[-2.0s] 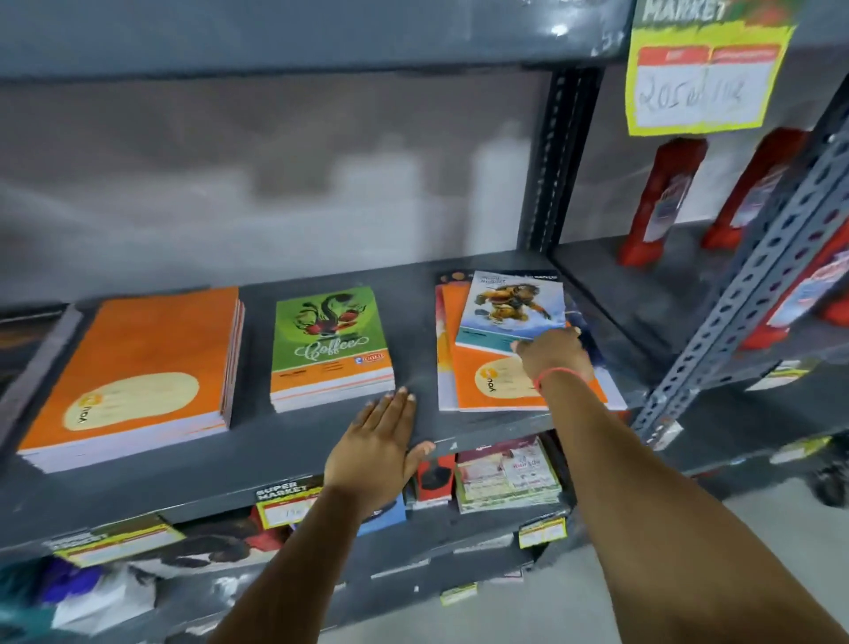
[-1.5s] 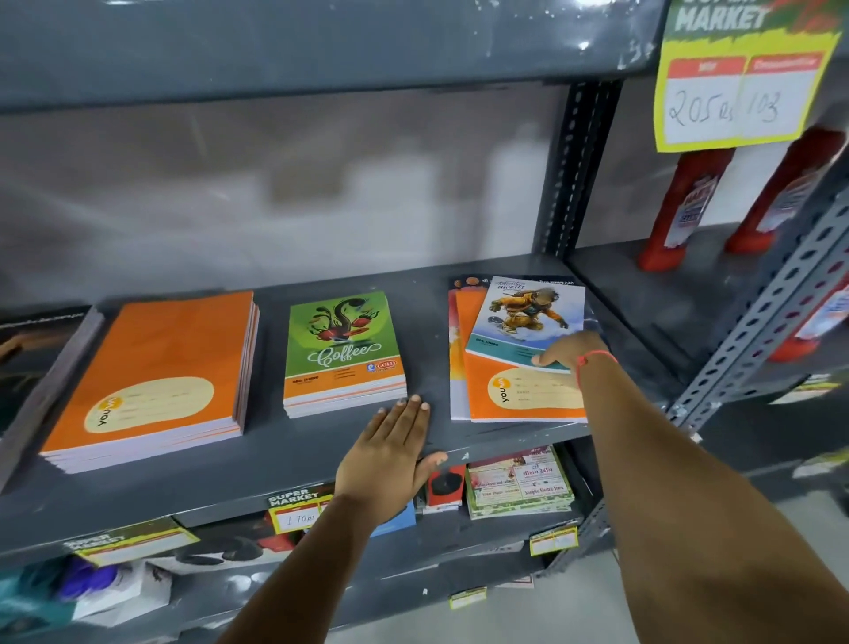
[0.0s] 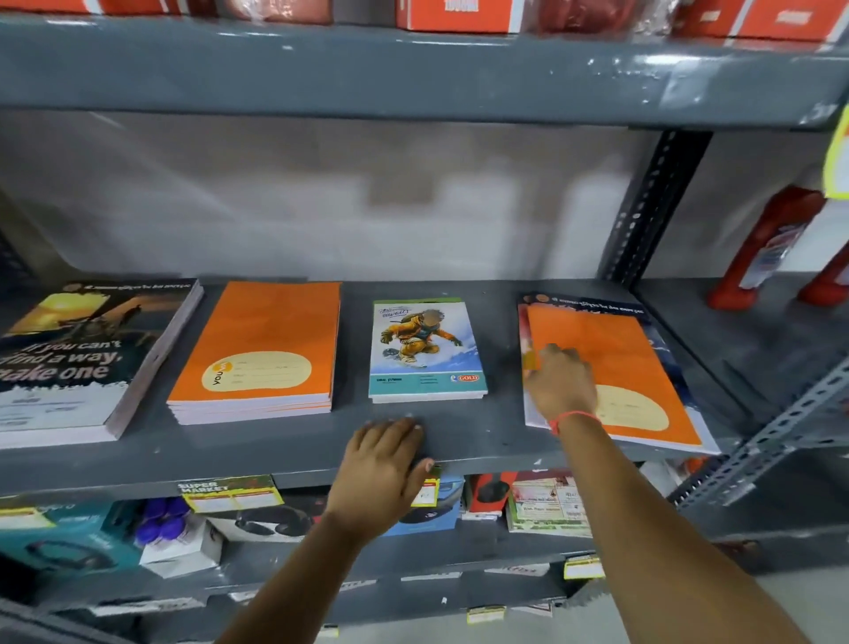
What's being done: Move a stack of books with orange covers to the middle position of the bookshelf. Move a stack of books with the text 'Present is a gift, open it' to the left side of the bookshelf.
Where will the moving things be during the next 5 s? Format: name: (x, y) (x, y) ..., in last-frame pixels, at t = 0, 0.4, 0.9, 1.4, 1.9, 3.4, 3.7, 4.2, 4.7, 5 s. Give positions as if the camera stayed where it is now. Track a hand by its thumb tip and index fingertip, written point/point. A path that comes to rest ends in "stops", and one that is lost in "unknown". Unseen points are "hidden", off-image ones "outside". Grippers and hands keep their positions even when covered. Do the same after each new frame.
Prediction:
orange notebook: (610, 372) (601, 369) (611, 377) (377, 307) (254, 342) (263, 350) stops
'Present is a gift' notebook: (528, 345) (528, 345) (528, 345) (528, 345) (528, 345) (599, 364) (552, 331) (235, 305) (128, 355) (137, 357)
left hand: (428, 453)/(415, 444) (555, 406)/(557, 423) (545, 409)/(552, 406) (307, 362)/(302, 354) (175, 404)/(163, 412) (559, 392)/(561, 387) (501, 363)/(508, 358) (57, 359)/(81, 345) outside outside
right hand: (535, 365)/(546, 356) (665, 425)/(668, 423) (682, 427)/(698, 427) (436, 351)/(444, 347) (314, 376)/(328, 365) (690, 426)/(690, 420) (638, 390)/(661, 379) (242, 360)/(259, 339) (83, 400)/(110, 383) (80, 406)/(130, 374)

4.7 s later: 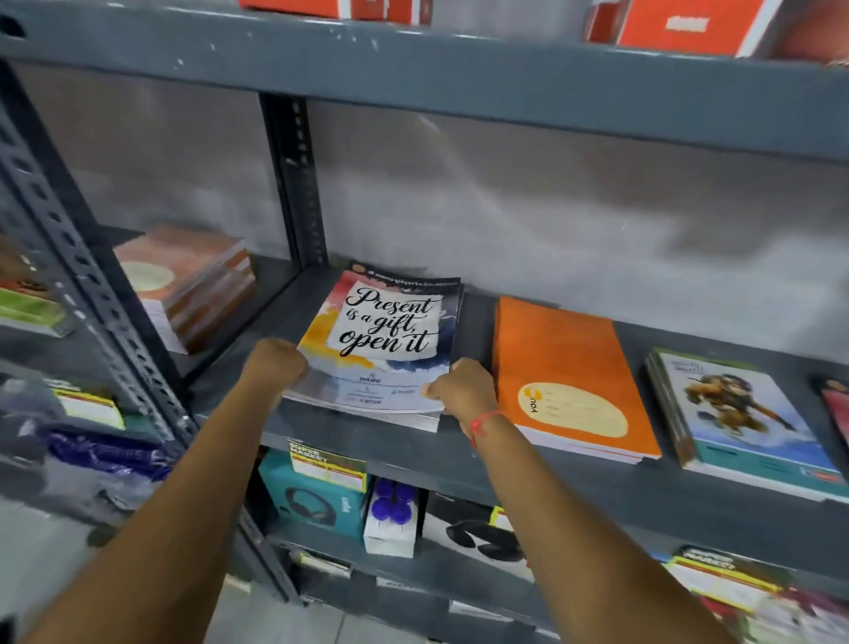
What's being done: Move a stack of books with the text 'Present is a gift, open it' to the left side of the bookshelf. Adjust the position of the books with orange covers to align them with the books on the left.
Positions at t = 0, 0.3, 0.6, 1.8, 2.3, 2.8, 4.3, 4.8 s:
'Present is a gift' notebook: (382, 340) (381, 343) (381, 322) (381, 322) (381, 322) (381, 322) hidden hidden
'Present is a gift' notebook: (837, 405) (837, 405) (837, 405) outside outside (593, 364) (368, 342) (375, 338)
stack of large dark-covered notebooks: (391, 417) (391, 417) (391, 417) (391, 417) (391, 417) (391, 417) (360, 413) (359, 410)
left hand: (293, 366)/(303, 368) (297, 360)/(286, 362) (407, 327)/(404, 324) outside outside (468, 366)/(487, 359) (291, 403)/(292, 357) (284, 391)/(284, 355)
right hand: (420, 389)/(437, 378) (419, 395)/(447, 372) (529, 349)/(529, 345) outside outside (627, 402)/(647, 394) (413, 427)/(444, 380) (418, 417)/(445, 378)

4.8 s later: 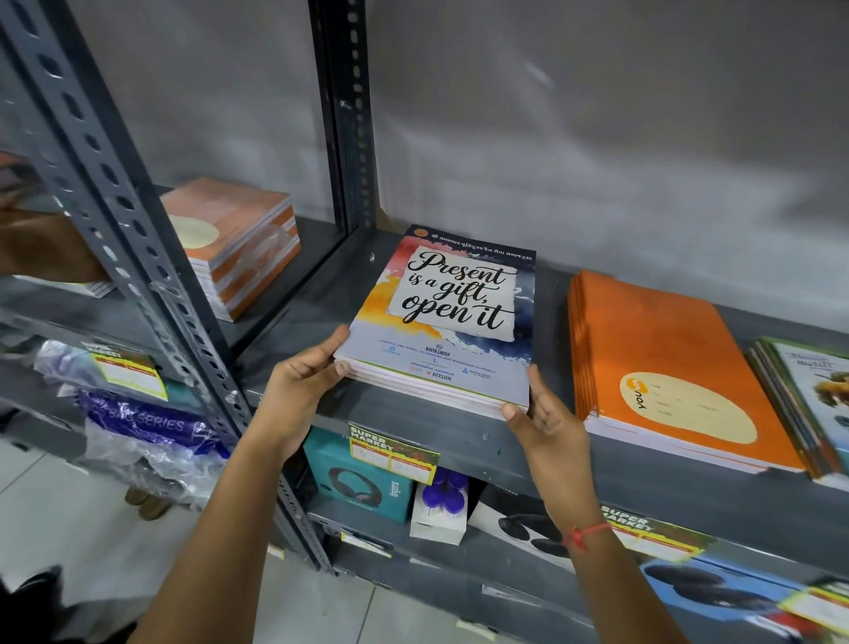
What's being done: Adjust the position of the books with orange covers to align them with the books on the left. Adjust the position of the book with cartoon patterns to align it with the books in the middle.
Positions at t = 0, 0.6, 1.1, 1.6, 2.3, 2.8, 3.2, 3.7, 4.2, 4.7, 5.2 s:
cartoon snowboarder notebook: (823, 398) (823, 398) (823, 398) (823, 398) (823, 398) (823, 398) (823, 398) (823, 398) (823, 398) outside (835, 413)
stack of large dark-covered notebooks: (427, 393) (428, 390) (429, 388) (425, 384) (394, 379) stops
stack of orange notebooks: (674, 447) (674, 447) (674, 447) (674, 447) (663, 444) (663, 441) (653, 436) (650, 434) (619, 427) stops
stack of green Coffee notebooks: (789, 418) (789, 418) (789, 418) (789, 418) (789, 418) (789, 418) (789, 418) (789, 418) (789, 418) outside (844, 486)
left hand: (344, 368)/(343, 327) (349, 355)/(346, 329) (345, 354)/(343, 332) (346, 355)/(344, 334) (607, 403)/(590, 371) (609, 419)/(596, 384) (602, 411)/(589, 385) (599, 409)/(586, 384) (763, 432)/(762, 380) outside/(828, 418) outside/(817, 429)
right hand: (499, 405)/(527, 361) (500, 397)/(524, 362) (512, 394)/(527, 361) (517, 400)/(526, 368) (743, 441)/(772, 409) (764, 461)/(773, 415) (754, 454)/(763, 420) (758, 448)/(768, 418) outside outside outside

